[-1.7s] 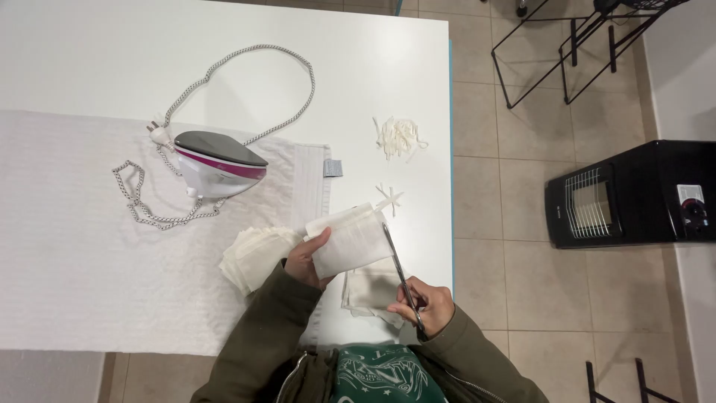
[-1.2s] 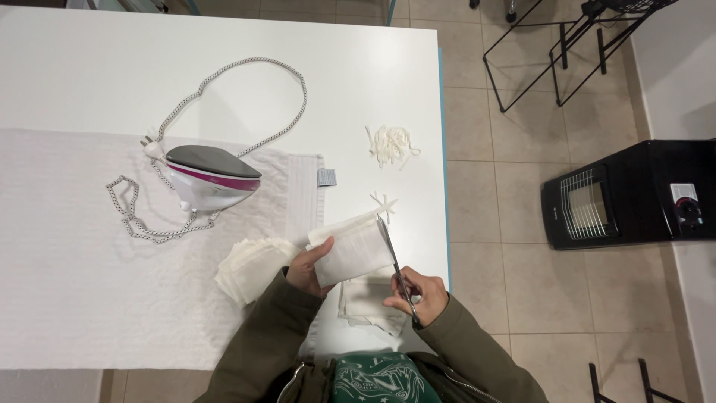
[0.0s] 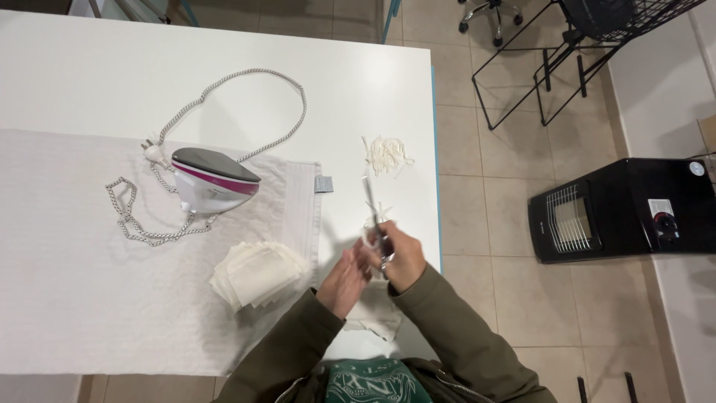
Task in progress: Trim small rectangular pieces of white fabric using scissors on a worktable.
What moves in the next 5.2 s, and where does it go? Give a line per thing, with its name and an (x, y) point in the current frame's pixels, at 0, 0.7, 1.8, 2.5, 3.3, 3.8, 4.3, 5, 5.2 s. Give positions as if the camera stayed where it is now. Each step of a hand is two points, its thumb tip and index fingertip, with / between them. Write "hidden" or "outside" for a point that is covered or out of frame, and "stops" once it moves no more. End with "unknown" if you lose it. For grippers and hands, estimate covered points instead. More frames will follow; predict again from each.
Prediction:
metal scissors: (377, 224) (401, 298) (398, 290) (398, 280) (405, 257) (401, 261) (419, 261) (404, 315) (401, 312)
white fabric rectangle: (368, 244) (341, 251) (347, 253) (360, 256) (320, 247) (279, 253) (275, 269) stops
white fabric rectangle: (376, 306) (376, 306) (376, 306) (376, 306) (376, 306) (376, 306) (367, 288) (346, 265) (348, 267)
left hand: (346, 251)/(370, 239) (323, 243)/(345, 233) (327, 247)/(347, 235) (340, 252)/(358, 241) (312, 251)/(318, 239) (305, 265)/(293, 242) (358, 300)/(355, 284) (320, 253)/(340, 248) (321, 255)/(342, 249)
right hand: (364, 248)/(373, 236) (394, 338)/(393, 310) (385, 323)/(397, 310) (382, 310)/(396, 298) (391, 279)/(402, 278) (388, 287)/(402, 269) (390, 291)/(406, 280) (399, 349)/(399, 324) (392, 351)/(392, 322)

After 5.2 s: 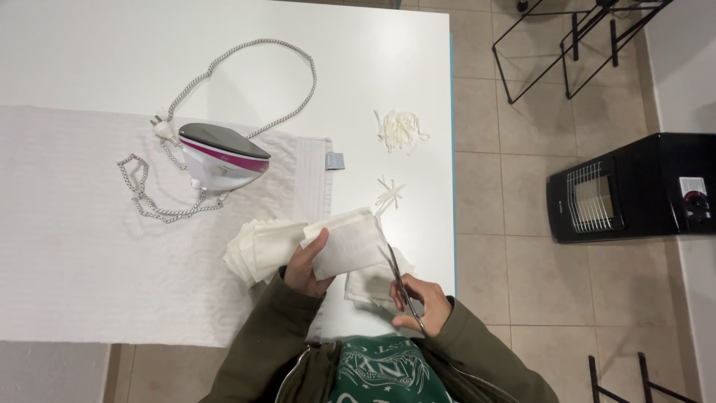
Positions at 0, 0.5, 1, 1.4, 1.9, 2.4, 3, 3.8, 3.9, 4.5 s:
metal scissors: (404, 289) (401, 283) (399, 277) (400, 275) (399, 270) (400, 255) (414, 205) (415, 267) (404, 286) (400, 278)
white fabric rectangle: (347, 243) (342, 240) (343, 240) (345, 239) (354, 244) (366, 231) (363, 231) (336, 231) (340, 232) (344, 243)
left hand: (323, 230)/(345, 224) (317, 230)/(341, 226) (317, 230)/(344, 222) (320, 228)/(349, 209) (330, 233)/(357, 216) (344, 220)/(367, 208) (343, 223)/(358, 209) (324, 226)/(337, 209) (329, 229)/(341, 212) (334, 241)/(347, 228)
right hand: (393, 326)/(394, 298) (388, 320)/(392, 293) (387, 312)/(395, 294) (387, 308)/(399, 293) (384, 304)/(395, 287) (384, 280)/(398, 275) (386, 227)/(397, 218) (405, 304)/(401, 281) (397, 322)/(391, 294) (387, 313)/(391, 292)

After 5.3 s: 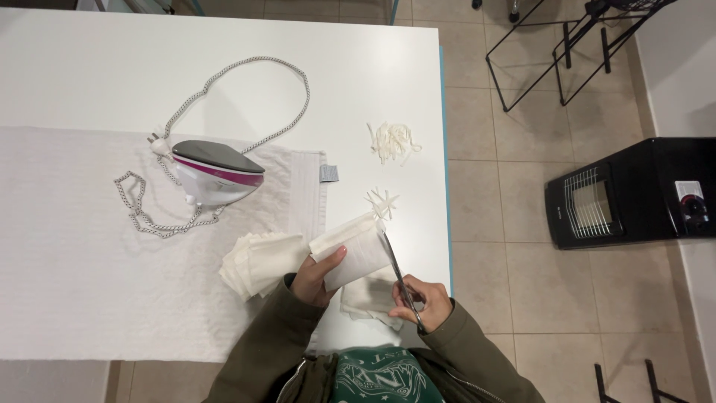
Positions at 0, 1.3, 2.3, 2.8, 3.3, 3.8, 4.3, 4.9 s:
metal scissors: (401, 281) (400, 261) (380, 264) (429, 240) (398, 303) (395, 296) stops
white fabric rectangle: (350, 251) (366, 230) (257, 272) stops
white fabric rectangle: (369, 294) (369, 294) (361, 279) (357, 276) (336, 262) (332, 261) (333, 260) (338, 261)
left hand: (341, 249)/(354, 234) (353, 231)/(361, 219) (352, 282)/(332, 238) (345, 265)/(363, 260) (319, 256)/(346, 231) (317, 255)/(345, 232) stops
right hand: (388, 315)/(398, 299) (387, 284)/(398, 282) (377, 283)/(383, 273) (403, 275)/(412, 259) (387, 341)/(393, 318) (383, 333)/(393, 318) stops

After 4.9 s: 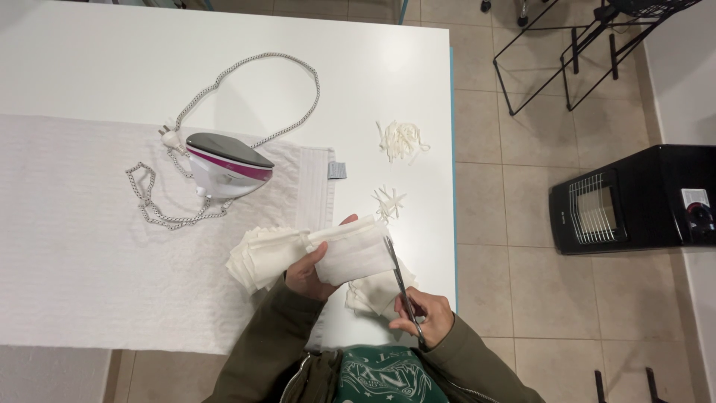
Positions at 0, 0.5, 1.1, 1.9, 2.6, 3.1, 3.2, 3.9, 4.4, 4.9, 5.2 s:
metal scissors: (403, 288) (404, 271) (415, 220) (407, 283) (423, 235) (424, 237) (415, 268) (394, 283) (394, 281) (396, 282) (396, 274)
white fabric rectangle: (352, 250) (364, 249) (365, 247) (338, 243) (353, 263) (348, 256) (343, 250) (338, 248) (343, 248) (353, 243) (365, 241)
left hand: (324, 242)/(355, 220) (340, 238)/(369, 219) (346, 235)/(368, 219) (318, 234)/(345, 225) (334, 252)/(350, 241) (341, 249)/(353, 237) (333, 247)/(344, 233) (331, 247)/(342, 233) (332, 245)/(344, 230) (338, 243)/(348, 229) (349, 246)/(361, 236)
right hand: (389, 327)/(402, 314) (386, 299)/(400, 294) (385, 243)/(399, 237) (395, 309)/(402, 290) (386, 260)/(404, 251) (401, 259)/(410, 253) (399, 292)/(402, 281) (384, 318)/(386, 297) (385, 314)/(391, 300) (386, 316)/(394, 302) (384, 304)/(391, 290)

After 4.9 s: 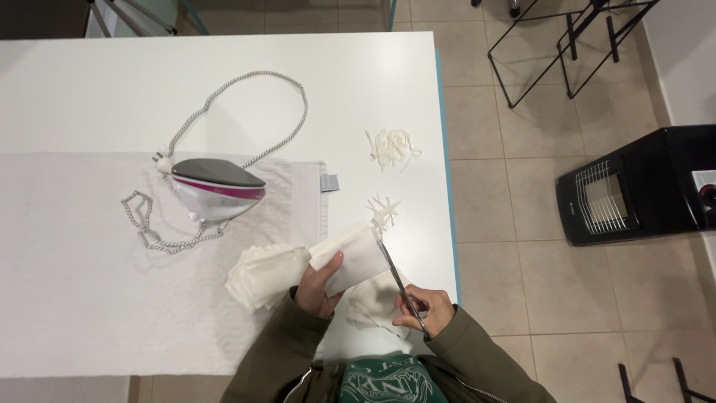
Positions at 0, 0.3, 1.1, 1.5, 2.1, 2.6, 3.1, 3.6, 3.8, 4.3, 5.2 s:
metal scissors: (402, 289) (401, 281) (405, 265) (412, 258) (410, 256) (433, 255) (410, 308) (403, 300) (403, 301) (400, 295) (401, 279)
white fabric rectangle: (349, 256) (363, 252) (353, 247) (280, 259) (271, 288) stops
white fabric rectangle: (375, 299) (375, 299) (375, 299) (375, 299) (381, 291) (363, 287) (335, 276) (339, 275) (338, 275) (341, 273) (359, 264)
left hand: (339, 255)/(348, 240) (350, 258)/(362, 246) (340, 254)/(345, 240) (264, 274)/(251, 256) (364, 289)/(350, 257) (369, 288)/(372, 259) (328, 264)/(344, 248) (329, 266)/(344, 249) (327, 264)/(345, 246) (330, 263)/(346, 246) (343, 258)/(354, 243)
right hand: (394, 324)/(401, 309) (391, 312)/(397, 297) (394, 288)/(403, 287) (401, 279)/(411, 266) (393, 279)/(404, 264) (393, 278)/(415, 274) (407, 347)/(404, 318) (393, 339)/(396, 311) (394, 339)/(397, 314) (392, 331)/(401, 316) (389, 312)/(399, 299)

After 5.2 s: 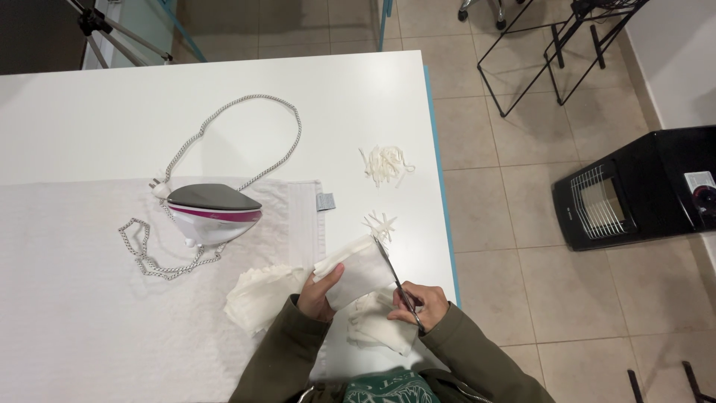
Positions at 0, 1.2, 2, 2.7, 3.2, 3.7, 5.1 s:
metal scissors: (398, 285) (348, 269) (400, 304) (407, 301) (406, 294) (404, 282) (403, 282)
white fabric rectangle: (354, 271) (365, 257) (341, 269) (348, 269) (358, 275) (362, 265) (285, 277)
white fabric rectangle: (375, 319) (375, 319) (375, 319) (375, 319) (375, 319) (375, 319) (374, 298)
left hand: (339, 268)/(350, 252) (331, 261)/(356, 260) (321, 260)/(344, 248) (329, 262)/(348, 250) (342, 268)/(358, 256) (346, 259)/(362, 249) (380, 309)/(368, 274)
right hand: (388, 319)/(398, 306) (345, 291)/(347, 274) (390, 339)/(393, 317) (397, 331)/(411, 324) (397, 327)/(406, 315) (393, 307)/(405, 306) (403, 299)/(404, 286)

